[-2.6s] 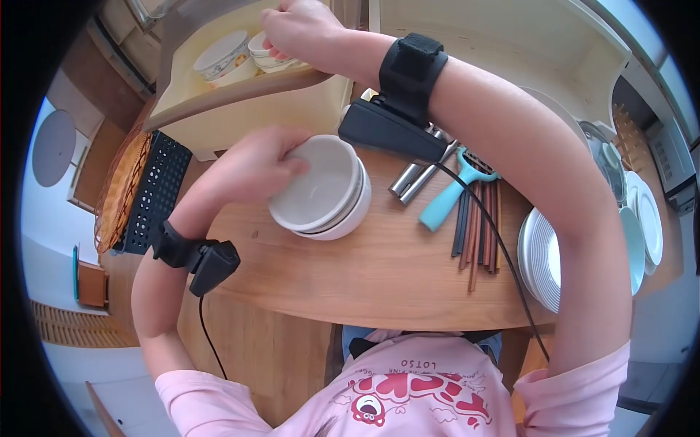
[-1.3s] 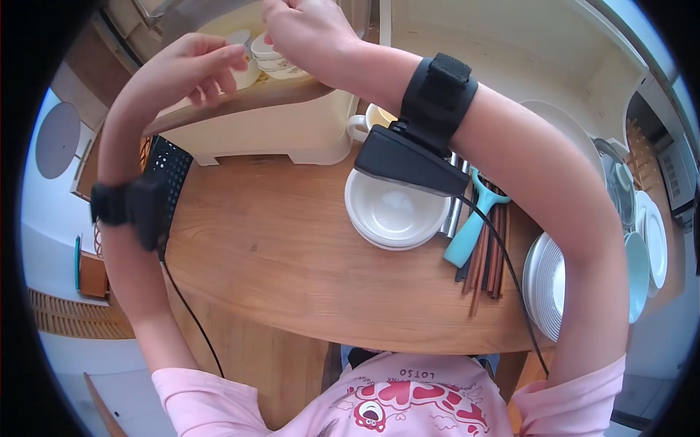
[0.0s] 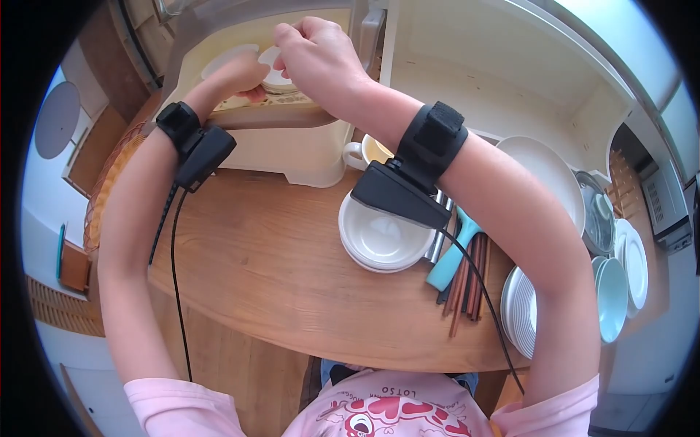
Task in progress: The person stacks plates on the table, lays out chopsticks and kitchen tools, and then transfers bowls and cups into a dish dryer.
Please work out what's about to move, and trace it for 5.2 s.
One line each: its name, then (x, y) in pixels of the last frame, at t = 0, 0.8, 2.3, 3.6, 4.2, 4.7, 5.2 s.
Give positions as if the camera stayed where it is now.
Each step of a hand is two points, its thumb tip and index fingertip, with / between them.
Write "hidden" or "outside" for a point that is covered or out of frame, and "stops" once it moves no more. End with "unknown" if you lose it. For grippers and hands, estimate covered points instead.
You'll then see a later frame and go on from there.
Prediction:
stack of white bowls: (280, 70) (280, 72) (182, 80) (292, 214) stops
single white bowl: hidden hidden (287, 83) (287, 83) (287, 83) (287, 83) (269, 59)
left hand: (263, 68)/(262, 76) (266, 78)/(262, 84) (150, 94)/(162, 81) (260, 203)/(268, 196) (259, 56)/(238, 65) (275, 87)/(274, 95) (246, 63)/(245, 73)
right hand: (280, 30)/(283, 49) (283, 32)/(284, 50) outside/(309, 21) outside/(303, 24) outside/(302, 20) outside/(295, 24) outside/(303, 19)

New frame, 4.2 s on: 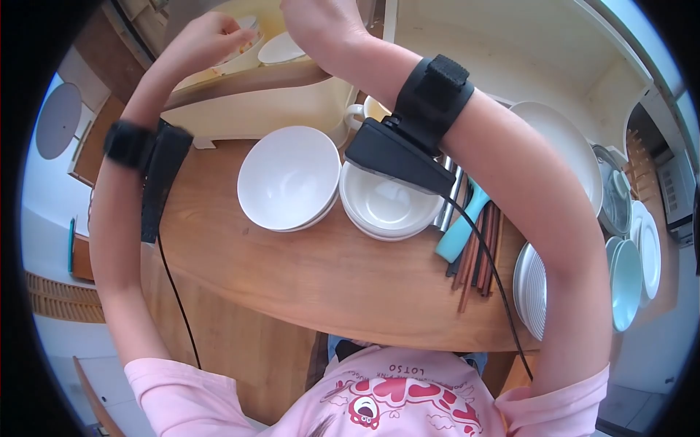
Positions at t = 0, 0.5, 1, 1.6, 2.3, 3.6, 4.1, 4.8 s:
single white bowl: (282, 49) (282, 49) (263, 27) (206, 139) (286, 172) stops
small bowl with blue pattern: (243, 35) (243, 35) (243, 35) (243, 35) (243, 35) (229, 39) (239, 40) (242, 33)
left hand: (253, 26)/(233, 37) (274, 57)/(275, 66) (242, 35)/(243, 46) (178, 119)/(196, 111) (248, 148)/(256, 134) (217, 50)/(218, 70) (218, 59)/(219, 65) (223, 50)/(223, 55)

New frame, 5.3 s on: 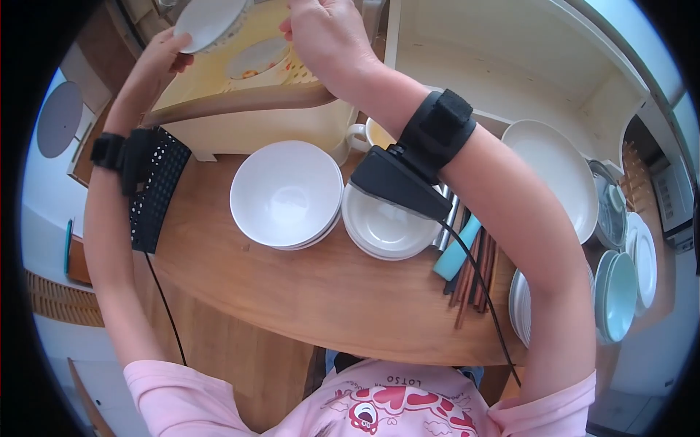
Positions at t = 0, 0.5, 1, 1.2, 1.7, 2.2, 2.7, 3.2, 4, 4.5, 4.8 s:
small bowl with blue pattern: (212, 20) (184, 194) (208, 202) stops
bowls with orange flower pattern: (260, 63) (260, 63) (260, 63) (260, 63) (260, 63) (260, 63) (260, 66) (260, 63) (158, 133) (189, 193) (193, 194)
left hand: (191, 37)/(196, 44) (164, 185)/(178, 177) (193, 198)/(204, 197) (194, 194)/(203, 196) (198, 61)/(191, 70) (241, 69)/(244, 92) (235, 79)/(235, 84) (233, 71)/(230, 77) (131, 146)/(149, 132) (166, 197)/(177, 194) (171, 196)/(182, 193)

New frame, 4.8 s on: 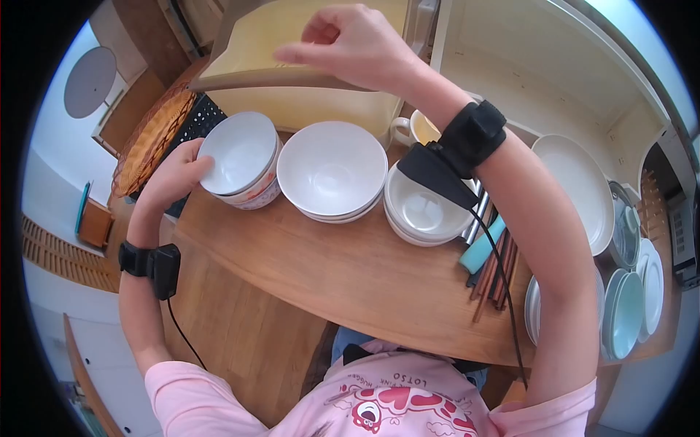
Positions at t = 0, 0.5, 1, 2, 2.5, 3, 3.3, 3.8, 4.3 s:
bowls with orange flower pattern: (240, 156) (237, 156) (252, 138) stops
yellow dish rack box: (303, 81) (305, 70) (319, 57) (325, 43) stops
teal peeler: (483, 244) (483, 244) (483, 244) (483, 244) (483, 244) (483, 244) (483, 244) (484, 245) (464, 254)
steel garlic press: (476, 215) (476, 215) (476, 215) (476, 215) (476, 215) (476, 215) (476, 215) (457, 217) (472, 195)
left hand: (210, 159)/(220, 159) (212, 154)/(220, 153) (185, 156)/(223, 174) (249, 186)/(230, 151) (246, 185)/(228, 154) (214, 180)/(198, 151) (438, 227)/(457, 203) (471, 191)/(477, 173) (486, 189)/(473, 159)
right hand: (293, 45)/(316, 41) (307, 79)/(306, 58) (320, 63)/(321, 47) (333, 41)/(333, 27) (357, 49)/(363, 28) (508, 206)/(508, 176) (523, 238)/(524, 214) (525, 251)/(519, 238) (495, 248)/(489, 242)

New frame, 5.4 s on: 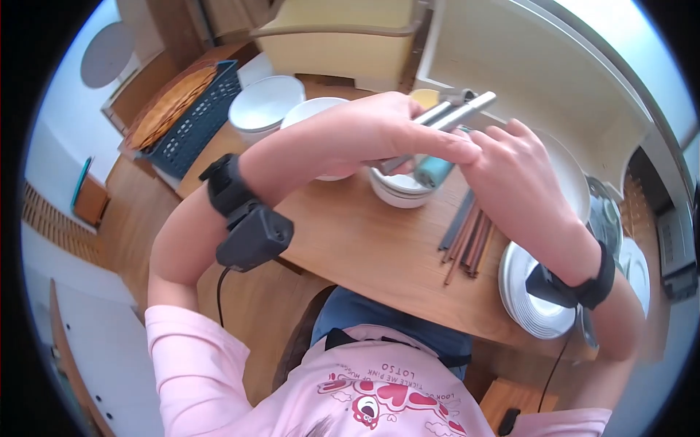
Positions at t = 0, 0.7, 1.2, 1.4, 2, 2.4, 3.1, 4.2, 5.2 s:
teal peeler: (434, 167) (244, 46) (184, 90) (185, 92) (178, 99) (179, 99) (172, 90) (242, 43) hidden
steel garlic press: (443, 122) (216, 53) (171, 94) (171, 97) (161, 105) (159, 107) (153, 101) (234, 38) (255, 49)
wicker tray: (173, 107) (173, 107) (173, 107) (173, 107) (173, 107) (173, 107) (167, 98) (237, 43) (251, 53)
left hand: (465, 153)/(438, 148) (244, 63)/(244, 54) (176, 108)/(173, 102) (175, 107)/(172, 106) (163, 108)/(164, 109) (146, 107)/(140, 108) (126, 132)/(131, 136) (212, 48)/(216, 52) (231, 57)/(226, 54)
right hand: (477, 167)/(473, 167) (403, 121)/(393, 78) (397, 117)/(395, 84) (383, 120)/(381, 89) (372, 121)/(370, 93) (376, 123)/(374, 97) (397, 125)/(395, 96) (464, 134)/(468, 90) (459, 129)/(458, 89)

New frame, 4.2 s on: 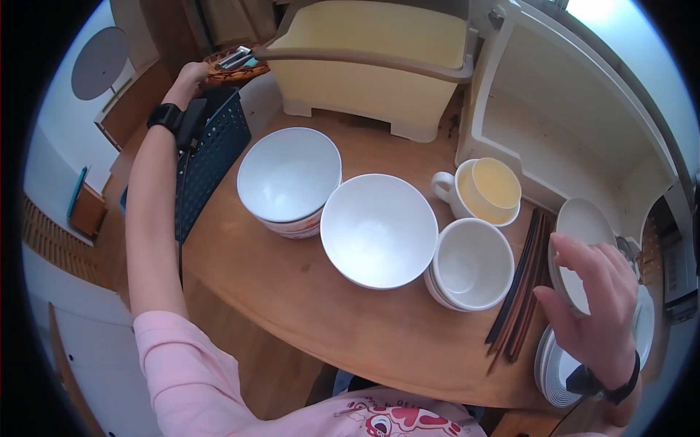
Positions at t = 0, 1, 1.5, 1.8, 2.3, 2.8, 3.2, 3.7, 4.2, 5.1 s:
teal peeler: (243, 63) hidden hidden (273, 85) (272, 82) (271, 80) (270, 78) (268, 83) (276, 91) (324, 140)
steel garlic press: (233, 58) (259, 71) (272, 78) (268, 80) (269, 77) (270, 74) (264, 77) (262, 81) hidden hidden
wicker tray: (236, 67) (254, 77) (258, 85) (261, 89) (270, 96) (257, 81) (255, 81) (256, 86) (263, 93) (310, 136)
left hand: (207, 70)/(213, 75) (231, 80)/(225, 75) (233, 80)/(226, 84) (237, 83)/(234, 89) (271, 89)/(272, 82) (285, 92)/(291, 86) (273, 96)/(272, 97) (275, 103)/(276, 105) (278, 96)/(282, 89) (290, 106)/(312, 89)
right hand: (542, 287)/(562, 239) (529, 258)/(541, 212) (533, 261)/(543, 212) (532, 260)/(541, 212) (535, 265)/(543, 218) (532, 272)/(540, 225) (529, 275)/(539, 226) (535, 278)/(548, 232) (553, 302)/(567, 270) (500, 304)/(546, 262)

